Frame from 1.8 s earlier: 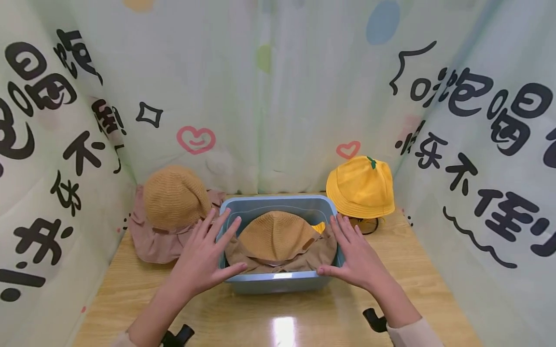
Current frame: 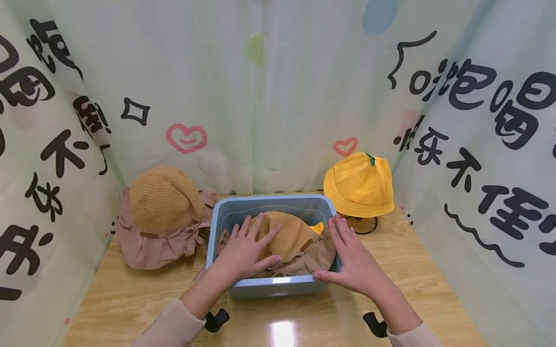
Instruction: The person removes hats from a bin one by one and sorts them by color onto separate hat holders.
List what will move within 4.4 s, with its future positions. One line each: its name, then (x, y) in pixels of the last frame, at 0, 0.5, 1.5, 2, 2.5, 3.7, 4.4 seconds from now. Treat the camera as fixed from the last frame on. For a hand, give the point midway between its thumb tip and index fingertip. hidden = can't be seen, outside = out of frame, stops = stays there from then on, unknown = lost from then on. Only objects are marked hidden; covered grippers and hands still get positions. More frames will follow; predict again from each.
tan woven hat with brown cloth brim: (288, 241) (286, 239) (281, 237) (280, 238) (273, 228) (200, 198) (189, 203)
left hand: (288, 240) (288, 249) (276, 235) (269, 223) (269, 216) (193, 177) (184, 177)

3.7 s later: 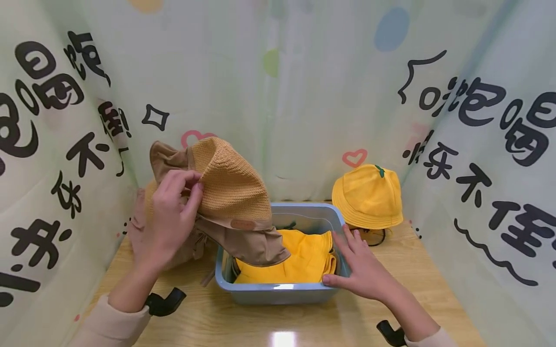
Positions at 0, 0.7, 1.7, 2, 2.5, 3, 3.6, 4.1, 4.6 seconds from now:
tan woven hat with brown cloth brim: (228, 197) (221, 200) (229, 212) (218, 208) (197, 207) (185, 202) (182, 199) (178, 199) (177, 201)
left hand: (210, 180) (202, 180) (216, 189) (202, 186) (174, 177) (158, 170) (154, 166) stops
right hand: (334, 251) (278, 192) (242, 187) (249, 182) (247, 179) (238, 177) (232, 176) (226, 178) (224, 182)

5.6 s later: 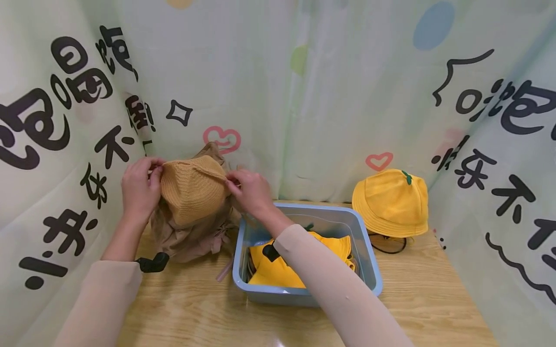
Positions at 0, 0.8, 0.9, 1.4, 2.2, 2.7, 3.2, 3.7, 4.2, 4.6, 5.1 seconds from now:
left hand: (172, 164) (206, 185) stops
right hand: (235, 180) (221, 180) (217, 184) (215, 187) (209, 191) (212, 191) (212, 192) (214, 193) (212, 191) stops

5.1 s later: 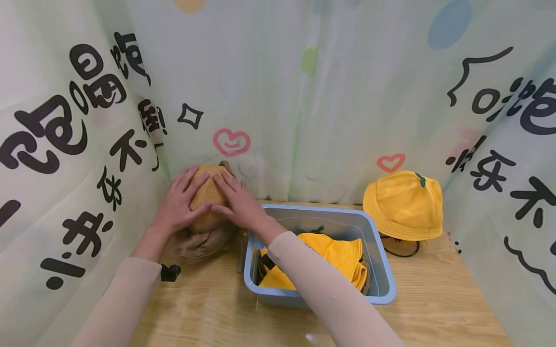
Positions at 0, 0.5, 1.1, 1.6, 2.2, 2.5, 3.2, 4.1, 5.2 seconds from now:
tan woven hat with brown cloth brim: (208, 198) (209, 197) (208, 199) (207, 202) (209, 200) (208, 202) (209, 199) (208, 201) (208, 210)
left hand: (220, 188) (221, 188) (220, 196) (219, 198) (221, 196) (219, 201) (220, 196) (220, 199) (233, 207)
right hand: (223, 191) (224, 190) (226, 190) (226, 192) (228, 190) (224, 196) (222, 194) (226, 195) (257, 192)

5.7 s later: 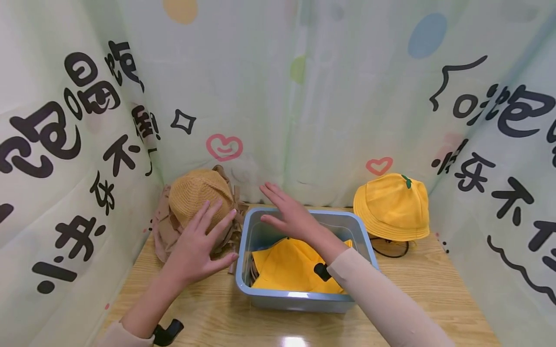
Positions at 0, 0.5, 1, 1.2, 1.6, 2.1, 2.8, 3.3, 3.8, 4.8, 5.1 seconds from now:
yellow bucket hat with green sprout: (295, 267) (295, 267) (295, 267) (295, 267) (295, 267) (295, 267) (295, 267) (313, 272) (319, 276) (307, 259) (305, 253)
left hand: (245, 232) (268, 254) (274, 260) unknown

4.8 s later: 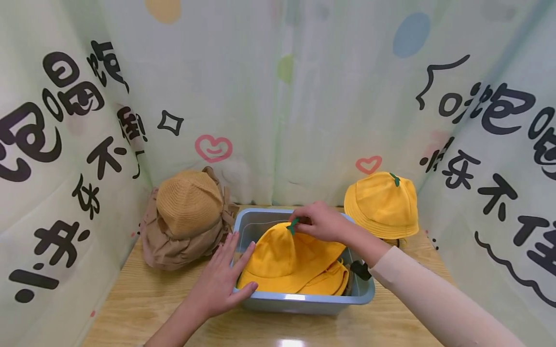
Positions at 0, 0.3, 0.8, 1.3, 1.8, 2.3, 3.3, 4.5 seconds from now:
yellow bucket hat with green sprout: (287, 257) (287, 251) (304, 238) (319, 225) (322, 224) (322, 221) (351, 199) (384, 188)
right hand: (298, 227) (304, 221) (322, 205) (337, 198) (341, 192) (346, 189) (375, 169) (410, 155)

